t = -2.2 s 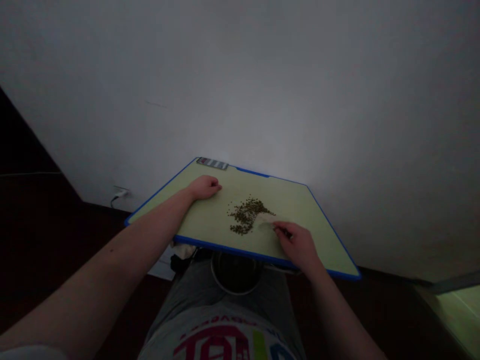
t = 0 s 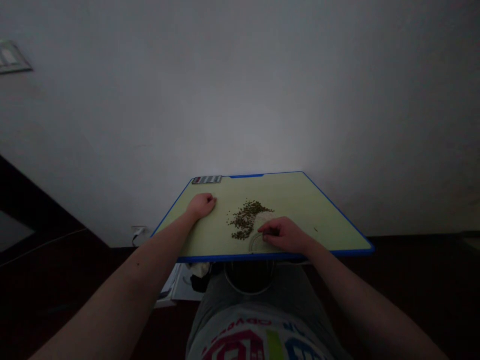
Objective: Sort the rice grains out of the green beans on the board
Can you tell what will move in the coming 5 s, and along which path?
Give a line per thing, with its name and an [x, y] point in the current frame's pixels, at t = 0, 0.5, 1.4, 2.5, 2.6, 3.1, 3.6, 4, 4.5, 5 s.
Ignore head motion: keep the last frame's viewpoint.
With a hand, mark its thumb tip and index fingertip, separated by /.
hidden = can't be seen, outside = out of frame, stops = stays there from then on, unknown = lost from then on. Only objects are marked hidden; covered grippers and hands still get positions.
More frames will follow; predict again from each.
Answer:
clear plastic protractor: [258, 241] [259, 241] [257, 228] [255, 240] [255, 240] [255, 239] [254, 240] [252, 235] [252, 240] [254, 241]
right hand: [266, 238]/[259, 233] [267, 238]/[260, 233] [266, 226]/[258, 220] [264, 236]/[256, 232] [264, 236]/[256, 232] [263, 235]/[256, 230] [262, 237]/[255, 232] [261, 234]/[253, 228] [261, 237]/[253, 231] [263, 238]/[255, 232]

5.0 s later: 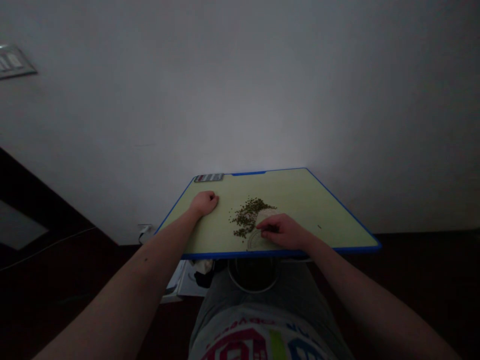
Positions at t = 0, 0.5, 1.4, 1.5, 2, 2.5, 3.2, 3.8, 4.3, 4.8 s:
clear plastic protractor: [256, 238] [254, 235] [253, 237] [253, 237] [253, 236] [249, 228] [252, 238] [254, 225] stops
right hand: [264, 235]/[257, 229] [263, 233]/[255, 228] [260, 234]/[251, 228] [260, 235]/[251, 228] [262, 235]/[252, 229] [257, 229]/[248, 224] [258, 235]/[250, 229] [263, 225]/[255, 221] stops

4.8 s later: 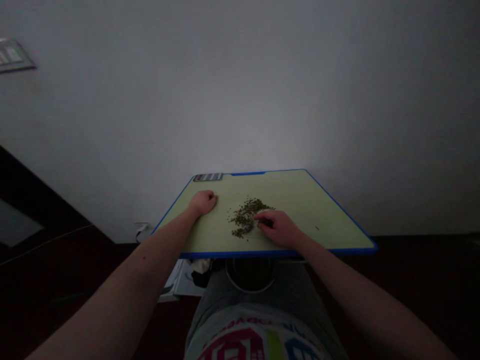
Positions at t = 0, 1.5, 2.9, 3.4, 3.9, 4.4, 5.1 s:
clear plastic protractor: [253, 226] [250, 233] [253, 235] [253, 237] [249, 237] [251, 237] [249, 242]
left hand: [217, 196]/[213, 201] [217, 196]/[212, 201] [229, 190]/[228, 197] stops
right hand: [261, 225]/[253, 219] [258, 231]/[250, 225] [262, 234]/[256, 228] [261, 236]/[254, 230] [257, 235]/[249, 228] [258, 235]/[251, 229] [258, 251]/[250, 247]

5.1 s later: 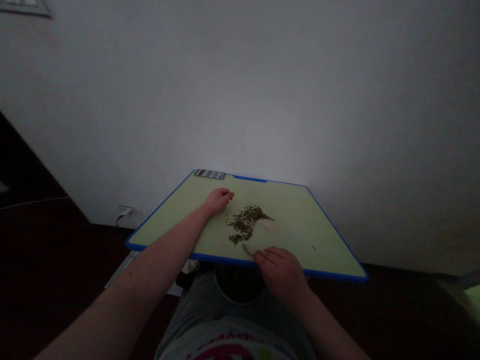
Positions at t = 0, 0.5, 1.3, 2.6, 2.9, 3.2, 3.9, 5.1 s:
clear plastic protractor: [251, 252] [266, 241] [269, 233] [268, 239] [269, 229] [264, 236] [264, 247] [257, 251]
right hand: [260, 263]/[252, 257] [277, 254]/[267, 248] [278, 239]/[273, 235] [277, 244]/[272, 241] [277, 235]/[272, 230] [274, 239]/[268, 236] [273, 245]/[268, 240] [265, 249]/[261, 243]

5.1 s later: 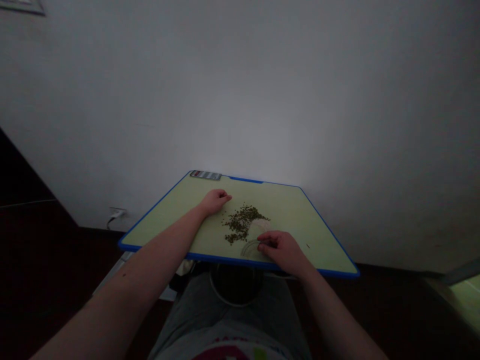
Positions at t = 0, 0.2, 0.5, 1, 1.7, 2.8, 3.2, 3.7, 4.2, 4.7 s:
clear plastic protractor: [253, 249] [256, 251] [263, 235] [253, 249] [242, 237] [221, 248] [238, 253] [259, 235] [248, 240] [247, 248]
right hand: [261, 247]/[257, 241] [265, 249]/[261, 243] [270, 235]/[268, 230] [261, 248]/[258, 242] [248, 235]/[245, 230] [231, 244]/[225, 243] [246, 249]/[240, 248] [269, 234]/[265, 230] [256, 237]/[251, 233] [256, 245]/[252, 240]

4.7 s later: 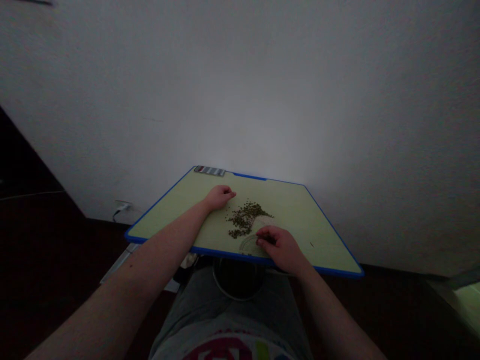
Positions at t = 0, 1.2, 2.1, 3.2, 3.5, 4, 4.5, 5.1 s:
clear plastic protractor: [251, 244] [261, 246] [258, 246] [229, 248] [234, 245] [270, 239] [260, 249] [267, 248]
right hand: [261, 241]/[256, 237] [269, 243]/[266, 238] [266, 243]/[264, 239] [232, 266]/[224, 257] [236, 261]/[230, 254] [280, 246]/[272, 243] [269, 259]/[260, 253] [279, 256]/[269, 252]

